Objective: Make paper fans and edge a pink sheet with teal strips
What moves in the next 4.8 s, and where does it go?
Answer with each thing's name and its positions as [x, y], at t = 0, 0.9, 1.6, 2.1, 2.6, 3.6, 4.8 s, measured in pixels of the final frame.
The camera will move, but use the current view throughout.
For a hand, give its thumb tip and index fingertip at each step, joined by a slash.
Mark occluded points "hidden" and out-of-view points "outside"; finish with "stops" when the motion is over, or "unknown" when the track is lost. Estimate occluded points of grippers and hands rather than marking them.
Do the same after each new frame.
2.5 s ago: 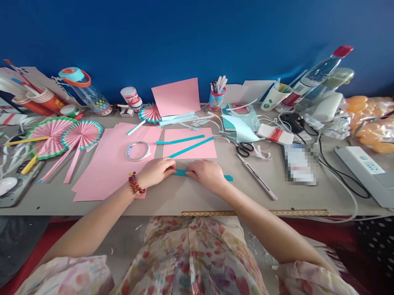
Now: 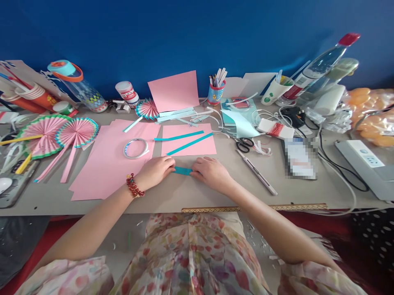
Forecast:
folded teal paper strip: [192, 172] [192, 173] [200, 174] [200, 173] [200, 173] [203, 174] [204, 174]
left hand: [175, 167]/[171, 171] [176, 168]/[176, 169] [189, 189]/[194, 176] [189, 189]/[194, 176] [190, 189]/[193, 175] [203, 196]/[206, 176] [202, 191]/[206, 176]
right hand: [191, 172]/[196, 172] [193, 173]/[198, 171] [205, 174]/[210, 175] [205, 173]/[209, 173] [205, 174]/[212, 171] [220, 173]/[226, 176] [220, 173]/[227, 175]

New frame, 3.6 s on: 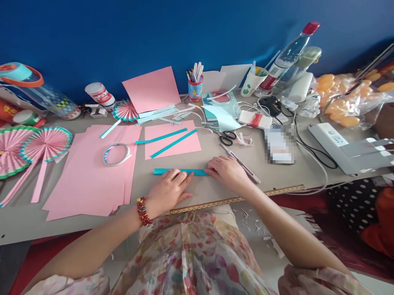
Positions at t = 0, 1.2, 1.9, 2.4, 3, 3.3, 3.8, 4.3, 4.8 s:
folded teal paper strip: [190, 172] [190, 173] [192, 172] [186, 172] [182, 172] [182, 173] [190, 175] [188, 160] [189, 166]
left hand: [191, 194]/[193, 174] [189, 190]/[193, 174] [191, 191]/[193, 174] [166, 193]/[164, 174] [156, 186]/[156, 176] [154, 184]/[152, 178] [163, 176]/[166, 165] [175, 186]/[168, 162] [174, 169]/[180, 168]
right hand: [205, 170]/[212, 172] [206, 169]/[213, 170] [212, 186]/[208, 168] [215, 187]/[211, 168] [196, 172]/[191, 164] [189, 173]/[185, 174] [188, 178]/[179, 169] [187, 165]/[190, 165] [206, 168]/[208, 147]

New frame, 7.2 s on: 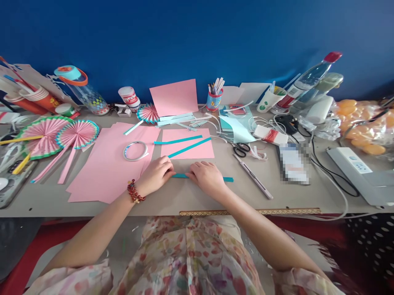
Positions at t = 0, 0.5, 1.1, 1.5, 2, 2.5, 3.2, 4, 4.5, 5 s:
right hand: [188, 173]/[193, 173] [188, 172]/[193, 173] [188, 172]/[192, 172] [187, 182]/[192, 178] [186, 179]/[188, 179] [187, 175]/[192, 176] [188, 175]/[191, 176] [188, 174]/[191, 174] [187, 175]/[191, 176] [184, 176]/[188, 177]

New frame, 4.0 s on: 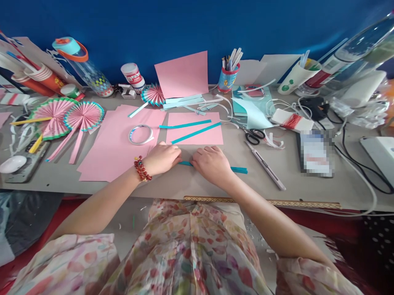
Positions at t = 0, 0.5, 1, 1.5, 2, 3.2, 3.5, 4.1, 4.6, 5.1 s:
left hand: [182, 159]/[176, 160] [183, 161]/[176, 162] [180, 161]/[177, 164] [180, 160]/[174, 164] [180, 161]/[174, 163] [187, 176]/[193, 166] [186, 176]/[193, 166] [187, 178]/[195, 168] [189, 186]/[194, 170] [203, 195]/[204, 168]
right hand: [193, 161]/[197, 161] [193, 161]/[197, 162] [189, 162]/[193, 163] [190, 163]/[194, 163] [190, 163]/[194, 163] [204, 166]/[210, 168] [204, 167]/[210, 168] [204, 167]/[209, 168] [205, 167]/[209, 168] [207, 169]/[211, 169]

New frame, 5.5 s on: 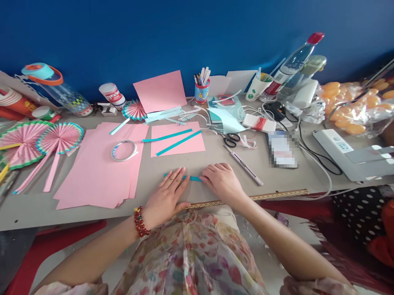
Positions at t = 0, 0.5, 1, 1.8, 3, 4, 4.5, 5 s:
folded teal paper strip: [197, 179] [197, 179] [195, 177] [191, 170] [193, 170] [191, 169] [185, 168] [188, 168]
right hand: [202, 176]/[207, 178] [202, 177]/[207, 178] [206, 176]/[209, 179] [205, 165]/[211, 168] [216, 165]/[212, 165] [211, 184]/[207, 164] [212, 183]/[207, 165] [213, 164]/[208, 167]

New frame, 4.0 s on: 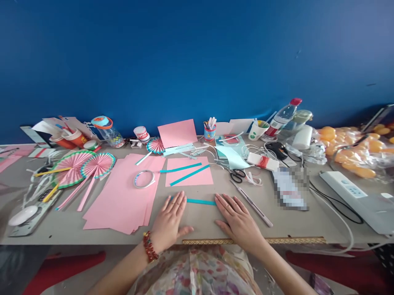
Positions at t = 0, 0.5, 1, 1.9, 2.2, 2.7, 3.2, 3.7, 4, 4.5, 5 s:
folded teal paper strip: [201, 202] [195, 199] [198, 200] [195, 189] [196, 188] [194, 189] [192, 189] [191, 189] [190, 188] [186, 186] [195, 194]
left hand: [193, 228]/[189, 198] [177, 218]/[173, 197] [174, 197]/[175, 200] [168, 188]/[173, 184] [168, 186]/[173, 184] [169, 184]/[173, 181] [169, 179]/[172, 176] [168, 179]/[171, 173] [174, 182]/[177, 178] [184, 185]/[186, 186] [191, 195]/[197, 193]
right hand: [219, 219]/[215, 198] [220, 217]/[215, 199] [221, 199]/[216, 201] [224, 187]/[222, 197] [227, 186]/[221, 193] [223, 192]/[223, 199] [216, 198]/[218, 207] [217, 202]/[214, 202] [213, 204]/[212, 202] [207, 206]/[207, 208] [244, 193]/[244, 189]

